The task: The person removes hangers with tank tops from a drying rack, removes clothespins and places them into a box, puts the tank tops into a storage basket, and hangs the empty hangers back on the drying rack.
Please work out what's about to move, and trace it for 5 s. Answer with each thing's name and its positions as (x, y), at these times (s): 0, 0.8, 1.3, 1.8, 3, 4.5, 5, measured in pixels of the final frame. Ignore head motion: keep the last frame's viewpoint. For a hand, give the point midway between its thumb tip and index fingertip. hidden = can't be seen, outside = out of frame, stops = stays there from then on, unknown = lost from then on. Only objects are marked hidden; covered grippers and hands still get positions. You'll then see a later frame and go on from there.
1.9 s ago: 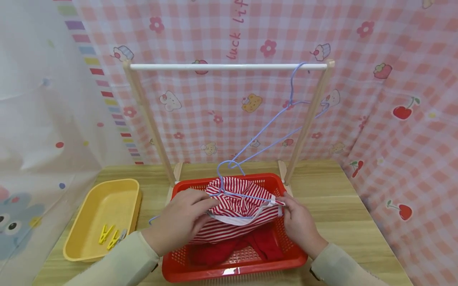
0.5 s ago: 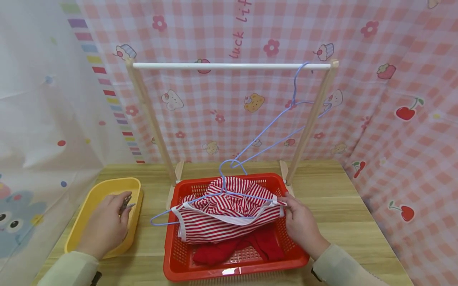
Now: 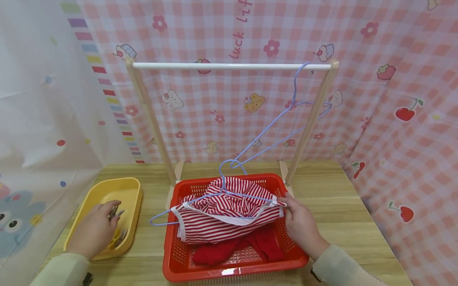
gray clothespin: (114, 212) (108, 225) (109, 225) (110, 226) (112, 228) hidden hidden
left hand: (124, 207) (120, 219) (119, 221) (120, 221) (120, 223) (137, 205) (152, 198)

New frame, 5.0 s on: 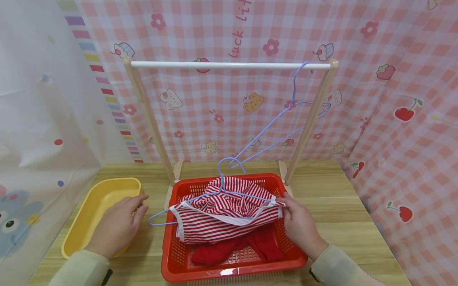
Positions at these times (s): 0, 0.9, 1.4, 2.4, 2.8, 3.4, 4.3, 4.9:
blue wire hanger: (222, 190) (222, 190) (223, 190) (223, 192) (225, 190) (228, 187) (238, 193) (240, 194)
left hand: (151, 198) (170, 199) (183, 203) (182, 203) (183, 203) (186, 198) (192, 203) (193, 202)

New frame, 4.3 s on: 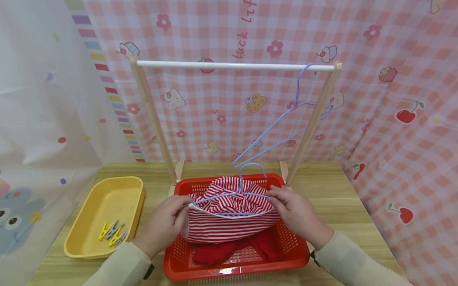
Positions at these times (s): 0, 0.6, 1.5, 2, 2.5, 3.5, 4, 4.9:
blue wire hanger: (240, 193) (243, 194) (247, 190) (252, 191) (254, 192) (261, 191) (264, 189) (265, 188)
left hand: (195, 203) (196, 201) (193, 201) (195, 202) (195, 202) (191, 201) (187, 203) (183, 206)
right hand: (264, 194) (263, 197) (264, 194) (255, 191) (252, 193) (255, 194) stops

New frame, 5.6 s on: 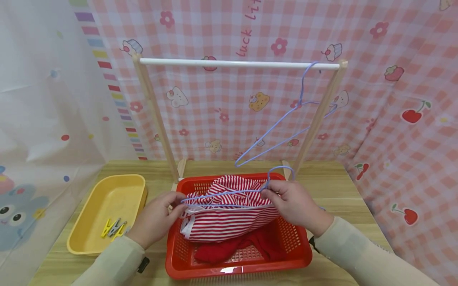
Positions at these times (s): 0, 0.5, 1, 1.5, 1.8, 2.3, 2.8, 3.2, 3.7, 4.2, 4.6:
blue wire hanger: (266, 189) (261, 190) (256, 191) (248, 189) (246, 188) (241, 188) (232, 186) (228, 185) (222, 184) (216, 184) (210, 183)
left hand: (189, 200) (198, 200) (200, 200) (195, 197) (193, 196) (189, 197) (182, 196) (178, 196) (172, 195) (166, 197) (162, 197)
right hand: (260, 194) (256, 194) (252, 194) (256, 190) (268, 194) (272, 198) (272, 198) (272, 198) (272, 199) (271, 201) (269, 202)

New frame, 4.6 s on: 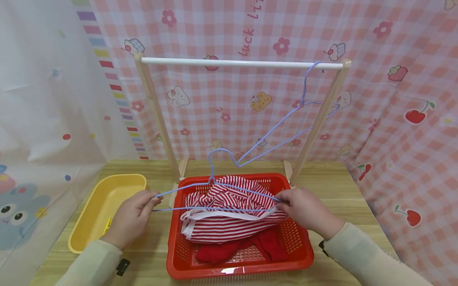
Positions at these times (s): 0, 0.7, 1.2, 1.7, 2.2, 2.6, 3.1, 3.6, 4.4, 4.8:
blue wire hanger: (212, 184) (201, 180) (192, 179) (182, 172) (176, 163) (173, 155) (172, 145) (181, 132) (193, 114) (199, 107)
left hand: (163, 197) (153, 195) (145, 196) (135, 194) (130, 190) (130, 186) (133, 180) (141, 171) (151, 152) (158, 145)
right hand: (271, 203) (271, 205) (271, 202) (267, 203) (266, 204) (263, 210) (264, 204) (273, 202) unknown

